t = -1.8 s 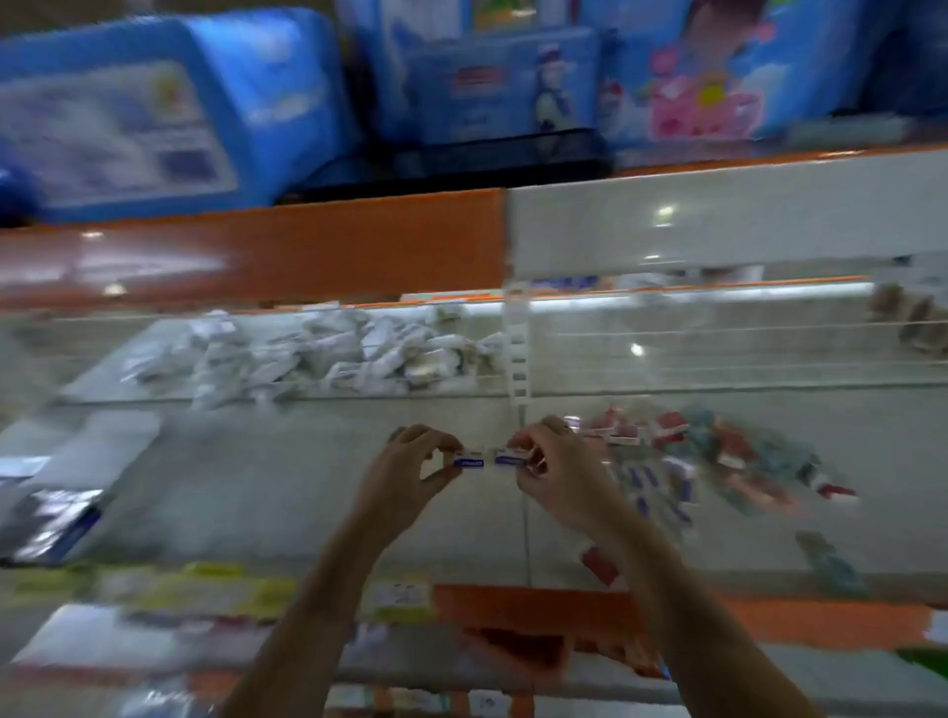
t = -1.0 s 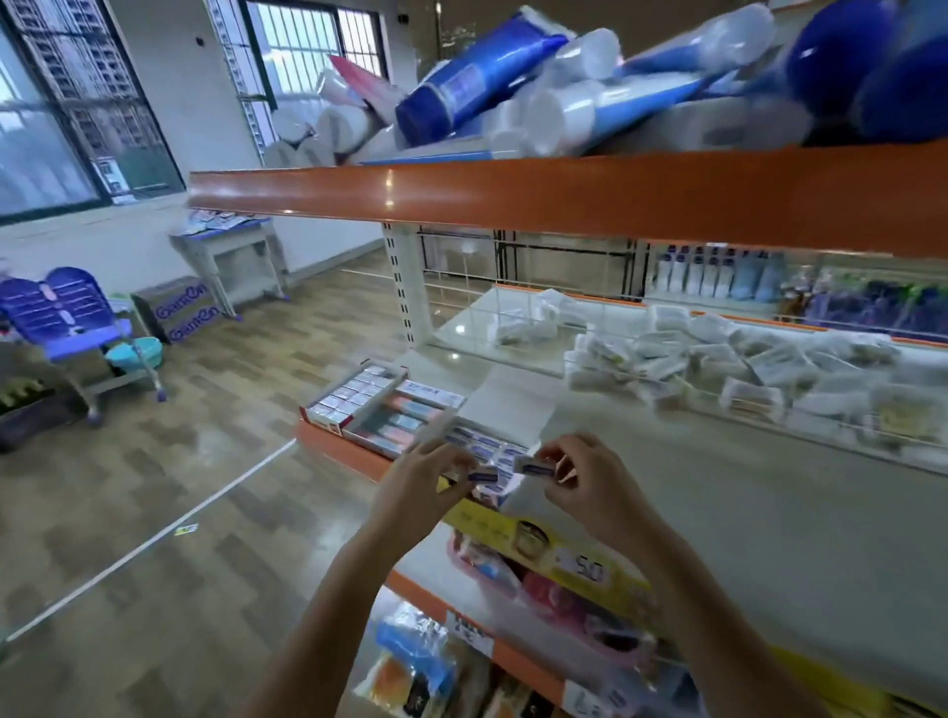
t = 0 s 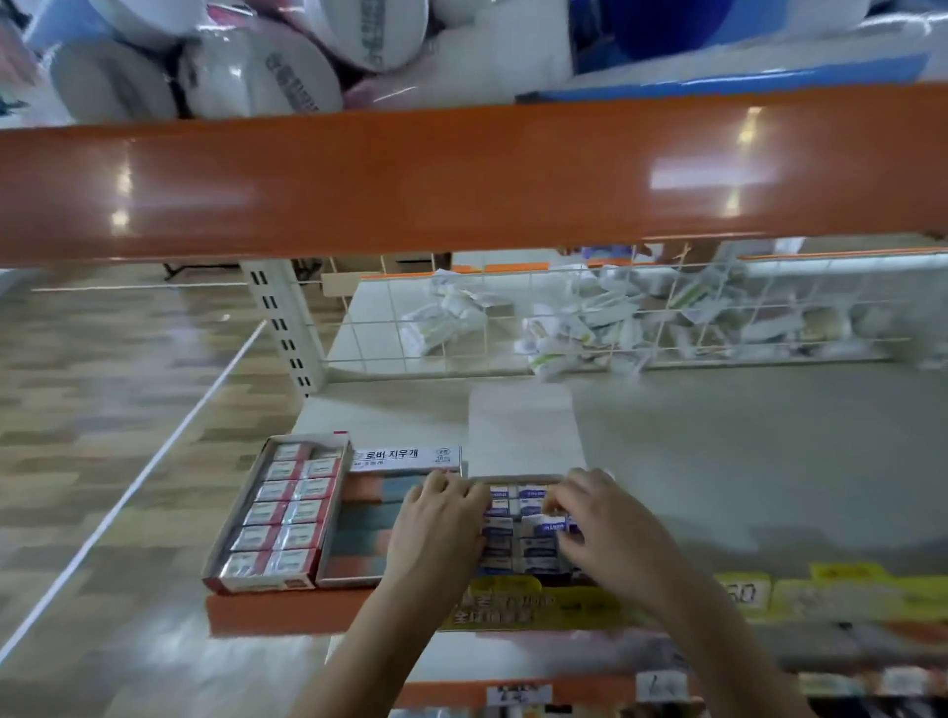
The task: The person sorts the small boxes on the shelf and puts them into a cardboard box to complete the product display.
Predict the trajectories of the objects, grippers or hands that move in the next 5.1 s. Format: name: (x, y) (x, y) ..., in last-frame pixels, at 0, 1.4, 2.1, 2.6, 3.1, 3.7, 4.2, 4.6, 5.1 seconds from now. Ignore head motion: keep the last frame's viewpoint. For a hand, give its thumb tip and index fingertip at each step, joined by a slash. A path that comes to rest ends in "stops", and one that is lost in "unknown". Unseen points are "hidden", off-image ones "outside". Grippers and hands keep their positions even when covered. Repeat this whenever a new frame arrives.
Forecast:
light blue eraser: hidden hidden hidden hidden outside outside outside outside (585, 631)
light blue eraser: outside outside outside outside outside outside outside outside (662, 575)
left hand: (492, 508)/(492, 483) (947, 580)/(917, 543) outside outside outside outside outside outside (560, 637)/(580, 642)
right hand: (553, 516)/(536, 502) outside outside outside outside outside outside outside (665, 598)/(670, 563)

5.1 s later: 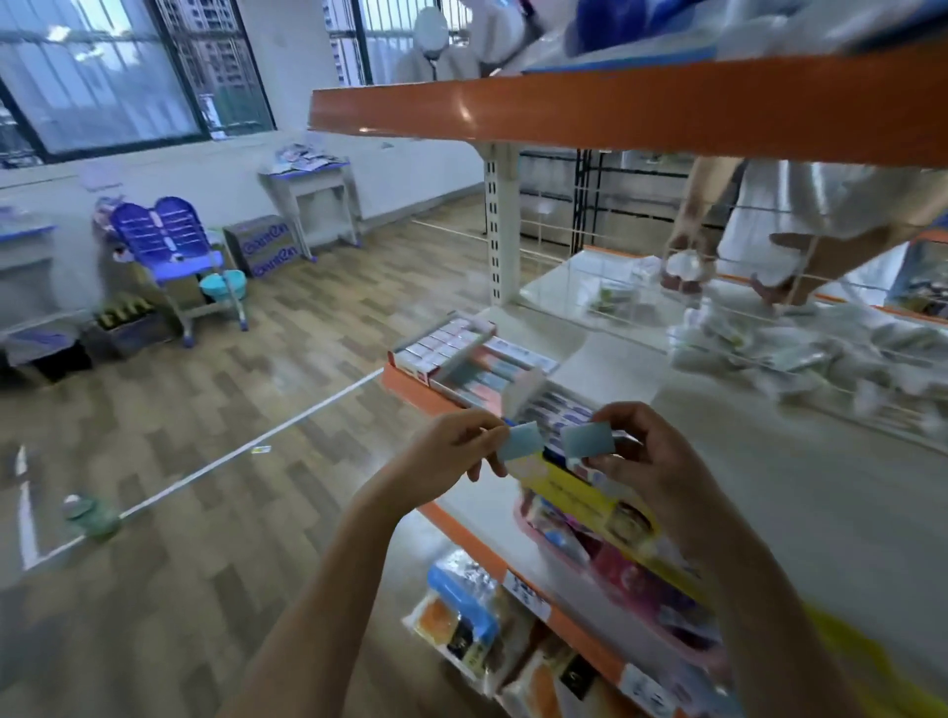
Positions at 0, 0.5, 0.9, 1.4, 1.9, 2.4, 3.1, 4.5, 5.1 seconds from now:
light blue eraser: (520, 440) (460, 355) (446, 329) (446, 328) (452, 337) (455, 334) (492, 368) (486, 366) hidden
light blue eraser: (587, 440) (490, 343) (466, 349) (474, 369) (471, 368) (469, 363) (468, 361) (468, 361) hidden
left hand: (502, 429)/(514, 443) (456, 348)/(457, 356) (445, 324)/(446, 327) (445, 325)/(448, 326) (451, 331)/(460, 335) (454, 333)/(459, 334) (500, 357)/(510, 362) (546, 350)/(565, 347) outside
right hand: (587, 464)/(590, 426) (492, 360)/(494, 331) (467, 359)/(470, 334) (473, 373)/(488, 356) (475, 371)/(485, 359) (471, 363)/(488, 352) (523, 376)/(542, 367) (562, 391)/(587, 373) outside

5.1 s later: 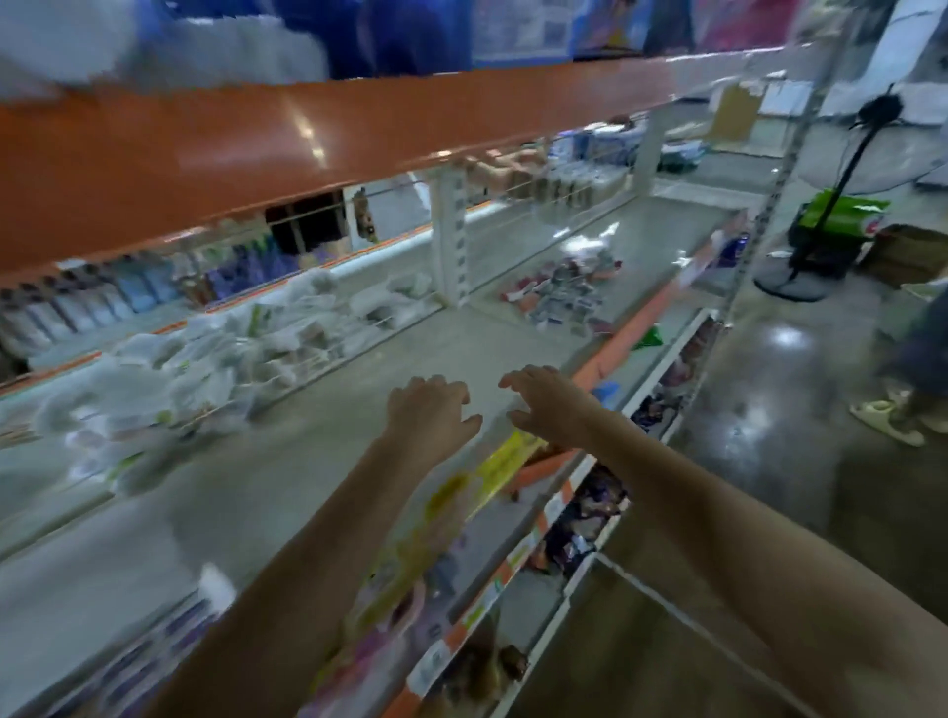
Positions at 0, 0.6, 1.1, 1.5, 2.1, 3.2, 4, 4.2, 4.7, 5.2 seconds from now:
small blue-and-white eraser box: hidden hidden hidden hidden hidden (504, 514) outside outside outside outside
small blue-and-white eraser box: hidden hidden (595, 301) (597, 302) (610, 287) (499, 462) (105, 709) outside outside outside
left hand: (480, 412)/(464, 392) (602, 302)/(593, 303) (566, 294)/(570, 284) (567, 301)/(562, 282) (575, 297)/(570, 290) (493, 542)/(502, 512) outside outside outside outside
right hand: (507, 407)/(500, 375) (636, 321)/(624, 305) (610, 297)/(602, 295) (609, 294)/(596, 293) (618, 292)/(609, 281) (520, 474)/(513, 455) outside/(100, 704) outside outside outside

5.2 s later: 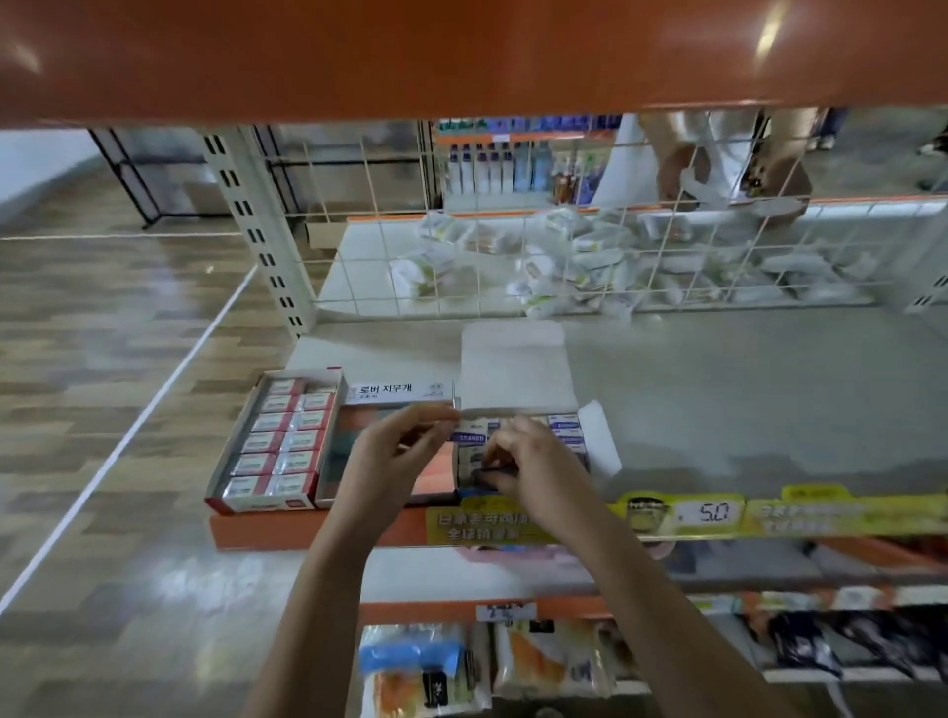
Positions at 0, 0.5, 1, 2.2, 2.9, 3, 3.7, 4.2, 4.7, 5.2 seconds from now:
small blue-and-white eraser box: (468, 435) (501, 450) hidden hidden hidden hidden hidden hidden hidden hidden
small blue-and-white eraser box: hidden hidden hidden hidden hidden hidden hidden outside (927, 422) (636, 510)
small red-and-white eraser box: outside outside outside outside outside outside outside outside outside (697, 485)
left hand: (448, 425)/(463, 415) (522, 444)/(529, 435) (531, 440)/(523, 435) (696, 388)/(689, 364) outside outside outside outside (905, 433)/(919, 412) (617, 533)/(620, 505)
right hand: (477, 473)/(482, 460) (563, 417)/(557, 410) (591, 419)/(586, 402) (693, 408)/(690, 387) outside outside outside outside outside/(946, 418) (703, 488)/(699, 481)

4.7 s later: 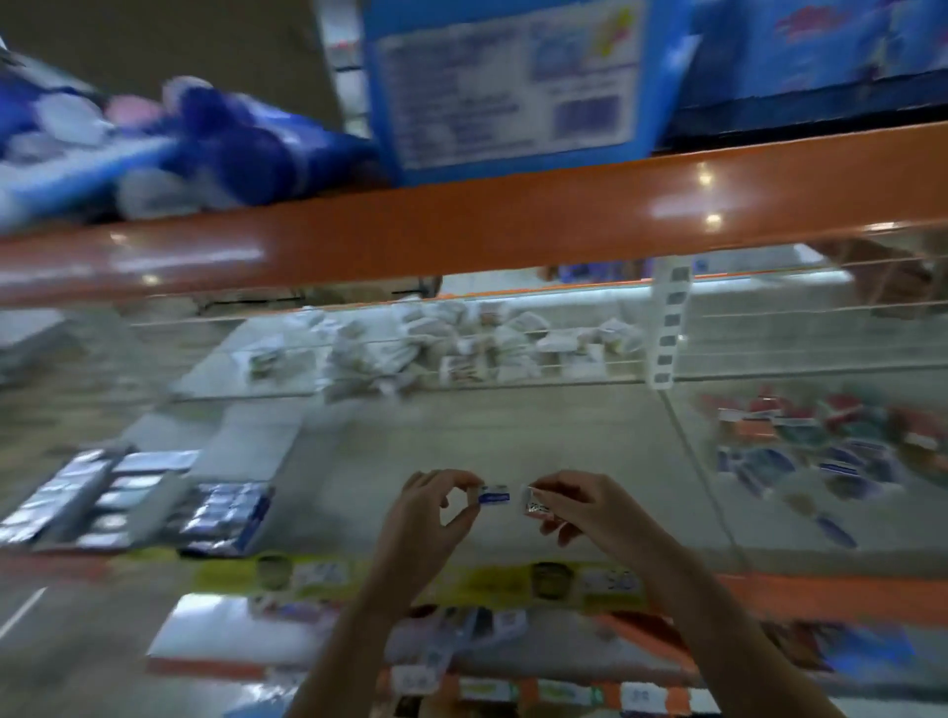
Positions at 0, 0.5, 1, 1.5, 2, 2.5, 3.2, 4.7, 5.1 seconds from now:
small blue-and-white eraser box: (493, 496) (214, 565) (195, 527) (203, 527) hidden hidden hidden hidden hidden
small red-and-white eraser box: (538, 503) (253, 547) (237, 483) (237, 476) (235, 478) (211, 462) (74, 445) hidden (57, 452)
left hand: (474, 505)/(482, 486) (190, 583)/(199, 559) (210, 525)/(217, 510) (223, 520)/(234, 507) (225, 518)/(236, 510) (215, 522)/(234, 505) (29, 524)/(46, 518) (43, 506)/(67, 501) (199, 423)/(221, 415)
right hand: (535, 494)/(526, 493) (272, 547)/(262, 541) (256, 482)/(242, 472) (257, 477)/(245, 465) (256, 480)/(245, 467) (236, 460)/(224, 447) (89, 439)/(94, 435) (98, 437)/(110, 435) (244, 419)/(261, 405)

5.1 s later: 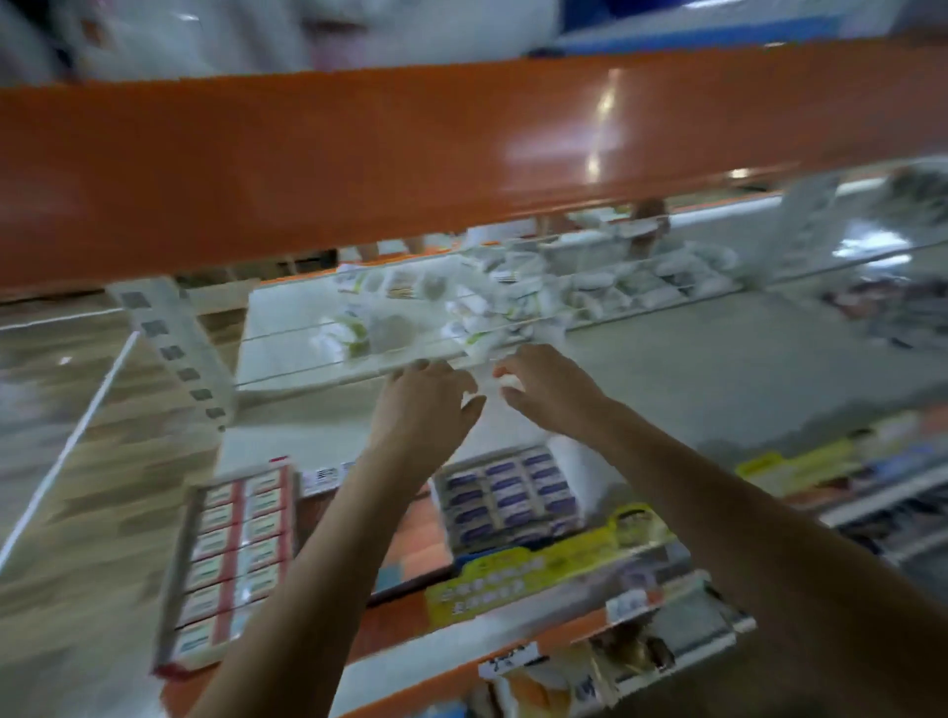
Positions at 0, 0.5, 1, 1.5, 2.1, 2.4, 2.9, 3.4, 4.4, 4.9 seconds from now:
small blue-and-white eraser box: hidden hidden hidden (907, 339) (874, 335) (849, 372) (777, 581) (543, 559) (464, 491) (466, 498)
small blue-and-white eraser box: hidden hidden outside outside (909, 328) (865, 359) (785, 490) (585, 496) (494, 530) (484, 541)
left hand: (483, 390)/(478, 380) (869, 388)/(842, 359) (931, 352)/(920, 336) (908, 340)/(903, 327) (873, 339)/(863, 326) (853, 379)/(837, 365) (787, 594)/(758, 568) (546, 577)/(524, 550) (458, 503)/(454, 478) (459, 513)/(452, 486)
right hand: (501, 380)/(494, 364) (885, 402)/(873, 379) outside outside (916, 330)/(896, 317) (879, 359)/(853, 345) (807, 503)/(779, 483) (594, 504)/(568, 479) (494, 528)/(478, 512) (488, 525)/(476, 523)

